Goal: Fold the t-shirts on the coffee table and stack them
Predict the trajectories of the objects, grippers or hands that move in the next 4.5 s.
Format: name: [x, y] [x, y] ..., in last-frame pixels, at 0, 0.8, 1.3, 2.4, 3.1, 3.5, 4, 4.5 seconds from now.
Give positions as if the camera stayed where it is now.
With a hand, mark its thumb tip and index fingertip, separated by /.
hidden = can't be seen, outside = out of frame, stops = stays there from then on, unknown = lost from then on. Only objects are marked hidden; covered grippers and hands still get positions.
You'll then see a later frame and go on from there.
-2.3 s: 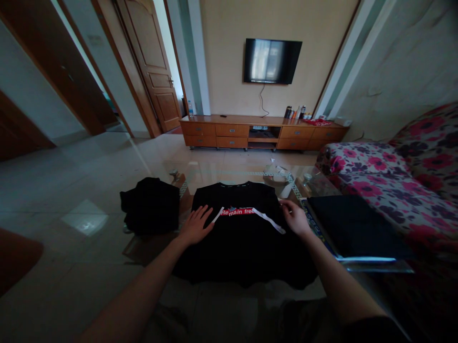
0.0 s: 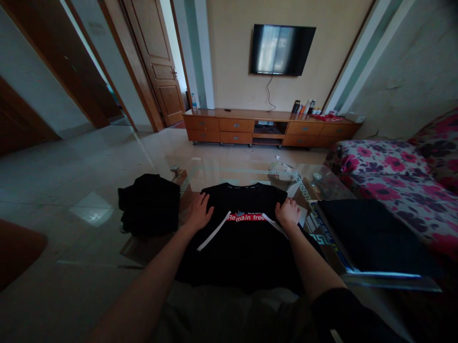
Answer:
left hand: [212, 207]/[210, 197] [212, 208]/[210, 196] [212, 208]/[210, 197] [213, 204]/[209, 191] [214, 201]/[212, 192] [215, 225]/[217, 211] [221, 218]/[222, 203] [216, 224]/[214, 205]
right hand: [280, 203]/[285, 198] [287, 200]/[288, 202] [289, 196]/[290, 198] [276, 201]/[285, 195] [277, 204]/[284, 197] [278, 223]/[276, 210] [273, 214]/[274, 202] [278, 219]/[279, 207]

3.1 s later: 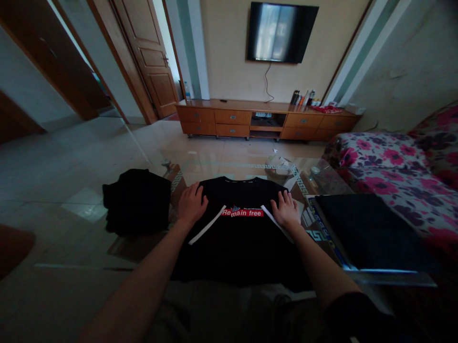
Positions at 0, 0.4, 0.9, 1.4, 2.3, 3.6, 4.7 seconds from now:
black t-shirt with red print and white trim: [240, 232] [241, 238] [243, 231] [242, 236] [245, 251] [245, 298] [244, 268]
left hand: [207, 198]/[205, 188] [208, 224]/[210, 208] [214, 215]/[215, 200] [209, 222]/[207, 202] [176, 270]/[170, 286] [150, 301]/[167, 296] [135, 280]/[149, 256]
right hand: [274, 200]/[280, 192] [274, 220]/[272, 206] [270, 210]/[270, 198] [274, 216]/[275, 203] [326, 243]/[315, 243] [347, 302]/[334, 295] [361, 269]/[348, 242]

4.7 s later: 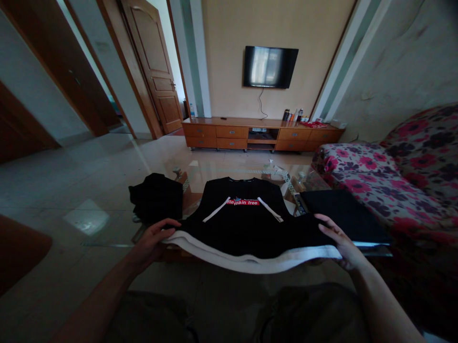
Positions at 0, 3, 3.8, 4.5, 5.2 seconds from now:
black t-shirt with red print and white trim: [243, 229] [242, 241] [242, 223] [245, 221] [243, 213]
left hand: [176, 232]/[180, 223] [138, 255]/[137, 252] [194, 203]/[191, 204] [199, 202]/[198, 198] [222, 218]/[224, 206]
right hand: [319, 227]/[315, 215] [346, 246]/[339, 242] [293, 208]/[296, 208] [294, 207]/[298, 202] [267, 218]/[268, 208]

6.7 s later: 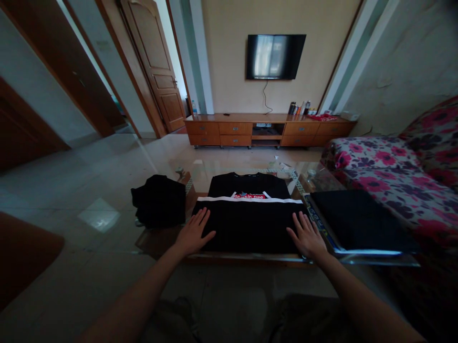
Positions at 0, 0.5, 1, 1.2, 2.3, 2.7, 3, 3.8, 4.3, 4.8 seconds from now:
black t-shirt with red print and white trim: [249, 216] [249, 217] [248, 217] [248, 221] [247, 227] [246, 228] [247, 229] [246, 220] [250, 235] [250, 234]
left hand: [214, 232]/[211, 212] [209, 224]/[210, 213] [212, 218]/[210, 205] [210, 221]/[209, 208] [209, 188]/[205, 186] [212, 182]/[206, 179] [214, 183]/[210, 177] [210, 180]/[210, 175] [192, 224]/[195, 222] [203, 241]/[209, 238]
right hand: [289, 229]/[295, 215] [293, 224]/[302, 215] [287, 218]/[293, 206] [288, 222]/[294, 209] [282, 191]/[286, 187] [281, 183]/[287, 181] unknown

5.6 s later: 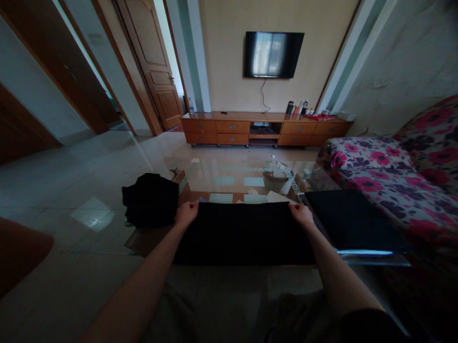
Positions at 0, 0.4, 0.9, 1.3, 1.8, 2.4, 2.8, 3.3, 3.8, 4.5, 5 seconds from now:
left hand: [198, 203]/[196, 208] [197, 204]/[194, 203] [224, 215]/[223, 200] [230, 220]/[232, 206] [237, 217]/[238, 203] [217, 216]/[211, 201] [216, 215]/[215, 202] [232, 244]/[241, 229] [223, 227]/[226, 211] [211, 210]/[209, 199] [228, 218]/[228, 203]
right hand: [290, 204]/[291, 210] [293, 205]/[295, 206] [267, 214]/[268, 201] [252, 220]/[253, 206] [239, 214]/[242, 200] [273, 211]/[278, 200] [272, 211]/[278, 200] [248, 237]/[243, 220] [257, 223]/[259, 208] [278, 207]/[283, 199] [258, 214]/[262, 200]

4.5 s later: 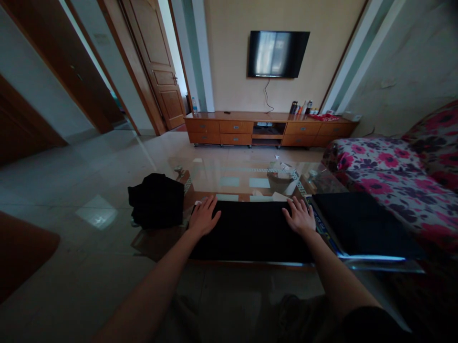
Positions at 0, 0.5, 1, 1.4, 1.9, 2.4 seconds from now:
left hand: [218, 212]/[216, 200] [234, 220]/[235, 205] [244, 226]/[248, 213] [209, 214]/[198, 211] [204, 221]/[197, 217] [211, 210]/[208, 195]
right hand: [285, 209]/[290, 201] [265, 216]/[269, 202] [253, 224]/[254, 210] [255, 223]/[255, 211] [256, 223]/[255, 211] [253, 219]/[251, 213]

